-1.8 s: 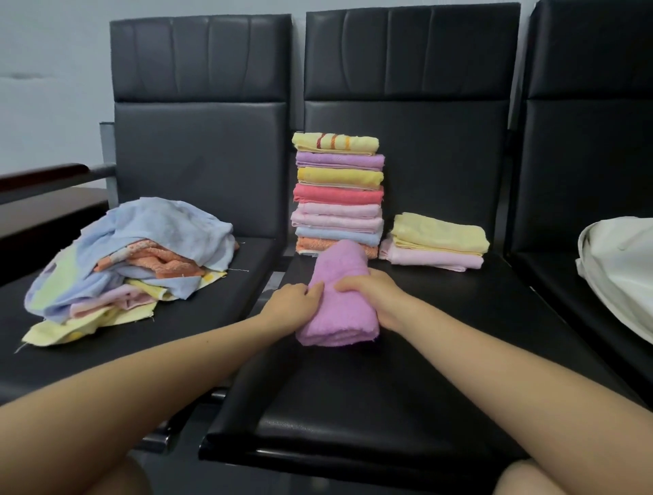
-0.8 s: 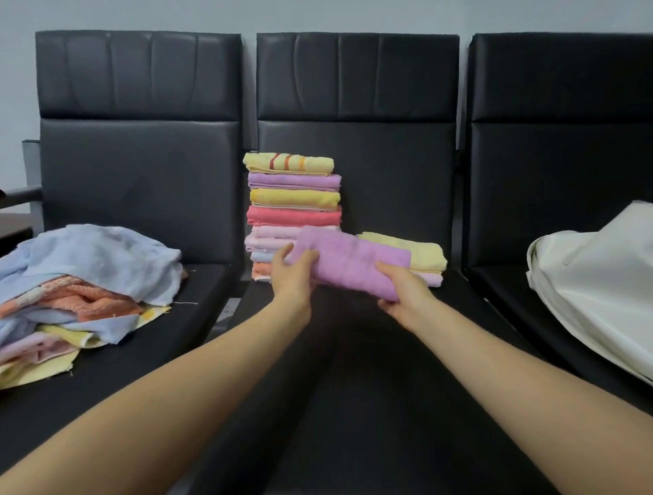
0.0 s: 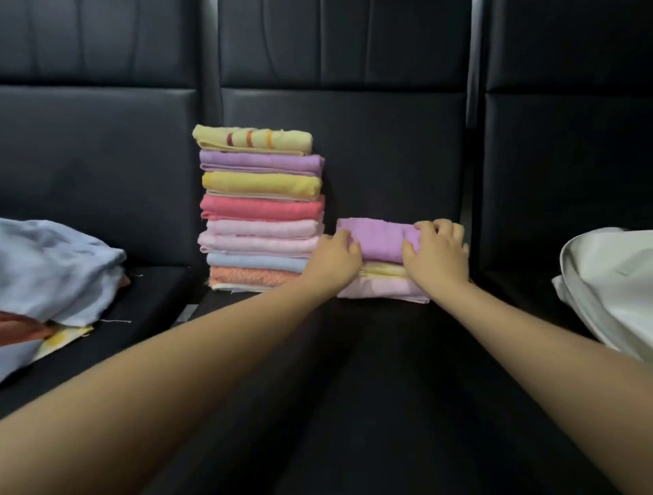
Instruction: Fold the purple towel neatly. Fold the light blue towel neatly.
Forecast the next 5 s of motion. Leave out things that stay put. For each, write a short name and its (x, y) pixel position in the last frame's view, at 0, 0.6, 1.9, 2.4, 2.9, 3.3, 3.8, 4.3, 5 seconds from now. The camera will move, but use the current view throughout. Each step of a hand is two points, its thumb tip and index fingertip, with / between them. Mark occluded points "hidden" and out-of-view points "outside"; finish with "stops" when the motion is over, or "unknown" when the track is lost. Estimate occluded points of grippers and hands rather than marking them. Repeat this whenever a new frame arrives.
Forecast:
light blue towel: (49, 267) (49, 267) (190, 210) (353, 313) (342, 370) (354, 342) (392, 446) outside (340, 486)
left hand: (352, 241)/(350, 232) outside (73, 17)/(96, 54) (335, 143)/(344, 173) (245, 300)/(255, 300) (179, 226)/(197, 229) (157, 206)/(193, 207) (224, 380)/(199, 396) (198, 258)/(186, 274)
right hand: (410, 238)/(418, 226) (54, 253)/(75, 276) (225, 101)/(237, 106) (438, 141)/(404, 206) (430, 270)/(420, 277) (529, 215)/(498, 224) (638, 219)/outside (446, 375)/(504, 405) (408, 268)/(399, 265)

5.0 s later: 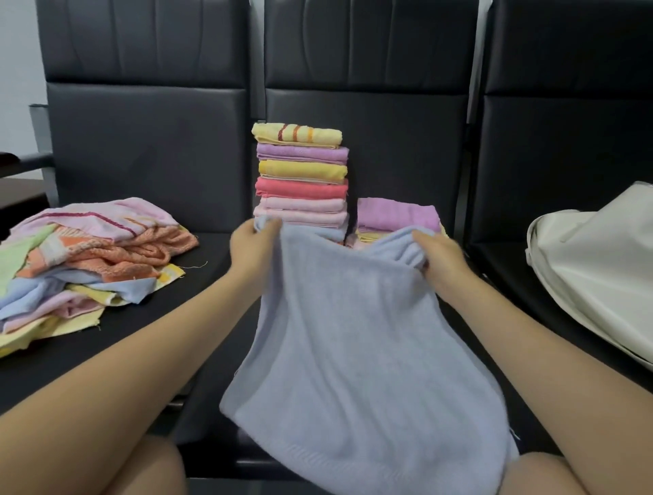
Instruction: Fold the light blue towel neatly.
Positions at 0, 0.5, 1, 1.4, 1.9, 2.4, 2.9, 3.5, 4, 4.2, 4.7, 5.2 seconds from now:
light blue towel: (365, 357) (366, 368) (364, 359) (362, 359) (373, 390) (373, 390) (373, 350) (364, 323) (360, 310) (363, 317) (354, 310) (358, 309)
left hand: (277, 224)/(272, 234) (295, 279)/(283, 302) (316, 242)/(310, 245) (261, 269)/(268, 252) (326, 294)/(332, 308) (297, 432)/(300, 413) (343, 384)/(332, 367) (298, 281)/(293, 296) (312, 252)/(320, 260) (329, 319)/(330, 311) (311, 261)/(316, 269) (326, 284)/(329, 284)
right hand: (412, 236)/(405, 234) (430, 285)/(449, 284) (446, 258)/(447, 264) (425, 274)/(434, 276) (381, 270)/(380, 284) (403, 426)/(421, 419) (397, 303)/(406, 309) (371, 298)/(380, 303) (332, 338)/(360, 338) (362, 316)/(375, 321) (369, 289)/(360, 274) (401, 275)/(411, 290)

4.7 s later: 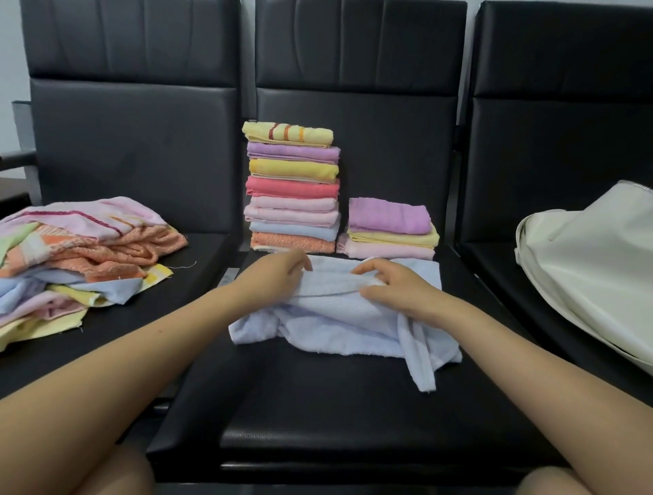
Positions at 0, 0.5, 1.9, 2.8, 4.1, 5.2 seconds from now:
light blue towel: (345, 309) (349, 309) (345, 361) (348, 366) (366, 260) (355, 368)
left hand: (302, 260)/(307, 268) (317, 283)/(320, 284) (286, 268)/(270, 285) (297, 294)/(294, 289) (226, 13)/(247, 45) (252, 254)/(248, 244)
right hand: (361, 287)/(351, 272) (393, 274)/(402, 289) (398, 294)/(402, 299) (422, 319)/(430, 324) (540, 19)/(520, 25) (411, 251)/(409, 245)

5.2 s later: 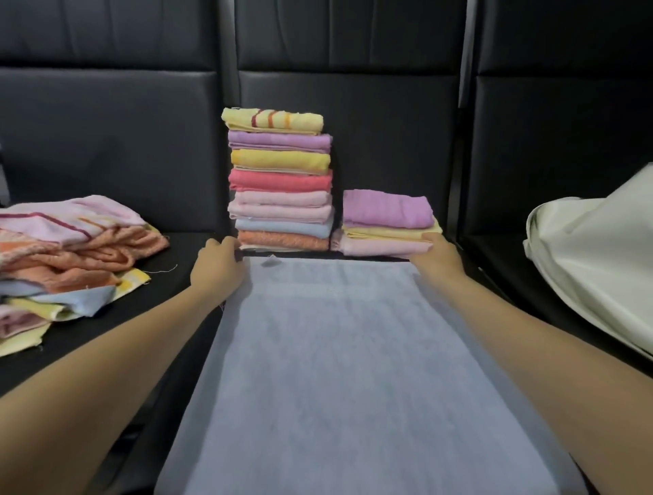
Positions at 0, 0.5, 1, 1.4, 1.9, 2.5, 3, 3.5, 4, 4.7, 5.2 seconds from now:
light blue towel: (352, 378) (366, 395) (347, 370) (345, 353) (345, 329) (351, 355) (345, 313) (345, 316) (357, 311) (317, 319) (315, 322)
left hand: (237, 255)/(234, 244) (324, 324)/(325, 327) outside (320, 429)/(312, 416) (265, 306)/(233, 318) (260, 323)/(235, 340) (248, 257)/(247, 260) (251, 263)/(243, 270) (327, 284)/(327, 265) (314, 273)/(312, 272) (316, 293)/(318, 278)
right hand: (412, 247)/(410, 241) (389, 297)/(404, 325) outside (349, 474)/(375, 444) (454, 293)/(456, 302) (444, 346)/(435, 333) (424, 264)/(426, 267) (420, 273)/(429, 269) (422, 297)/(443, 301) (337, 275)/(332, 281) (338, 301)/(347, 272)

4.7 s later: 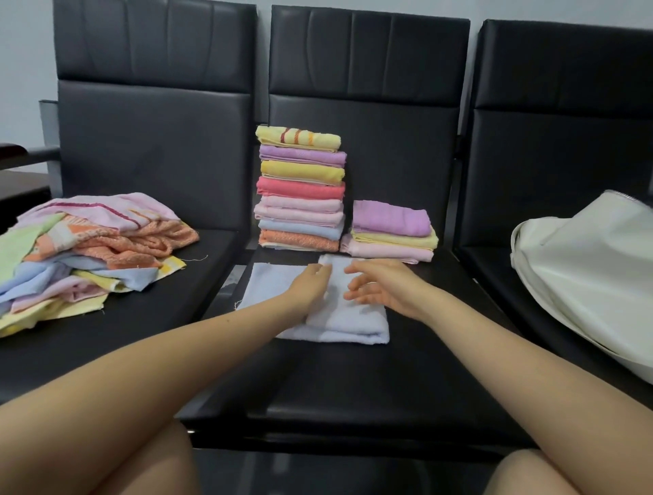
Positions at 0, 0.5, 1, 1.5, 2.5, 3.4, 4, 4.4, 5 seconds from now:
light blue towel: (329, 304) (326, 308) (322, 305) (325, 299) (286, 299) (322, 252) (354, 219) (399, 196) (395, 207)
left hand: (328, 265)/(325, 267) (329, 282)/(331, 270) (315, 288)/(315, 271) (291, 265)/(305, 273) (266, 278)/(254, 288) (297, 219)/(313, 237) (325, 211)/(310, 211) (368, 197)/(365, 182) (308, 209)/(318, 219)
right hand: (348, 266)/(343, 272) (347, 290)/(354, 268) (343, 291)/(350, 274) (353, 253)/(352, 261) (283, 285)/(311, 293) (343, 234)/(332, 243) (377, 216)/(382, 229) (425, 192)/(434, 176) (349, 229)/(348, 242)

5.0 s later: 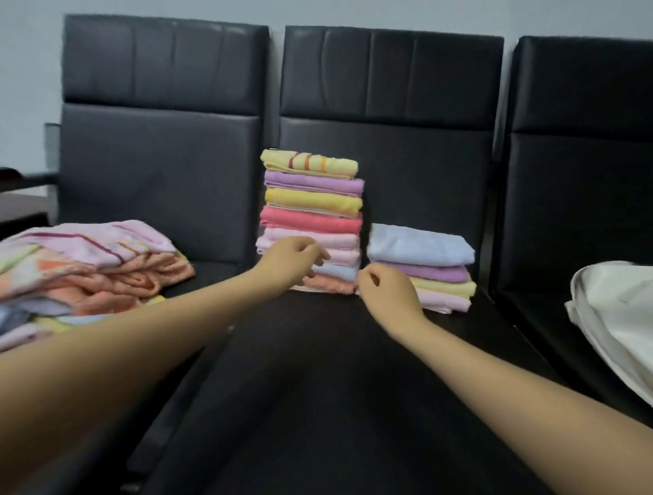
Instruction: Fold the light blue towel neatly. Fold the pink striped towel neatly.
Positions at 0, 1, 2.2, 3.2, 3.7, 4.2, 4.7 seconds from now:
pink striped towel: (92, 243) (137, 226) (400, 233) (363, 373) (369, 353) (363, 343) (355, 366)
left hand: (315, 247)/(327, 258) (0, 280)/(14, 288) (421, 42)/(413, 79) (326, 251)/(344, 262) (326, 239)/(342, 247) (273, 267)/(267, 267) (286, 353)/(259, 362)
right hand: (365, 273)/(363, 289) (111, 206)/(109, 211) (476, 95)/(398, 166) (386, 287)/(367, 318) (408, 265)/(397, 279) (488, 286)/(487, 275) (422, 355)/(430, 359)

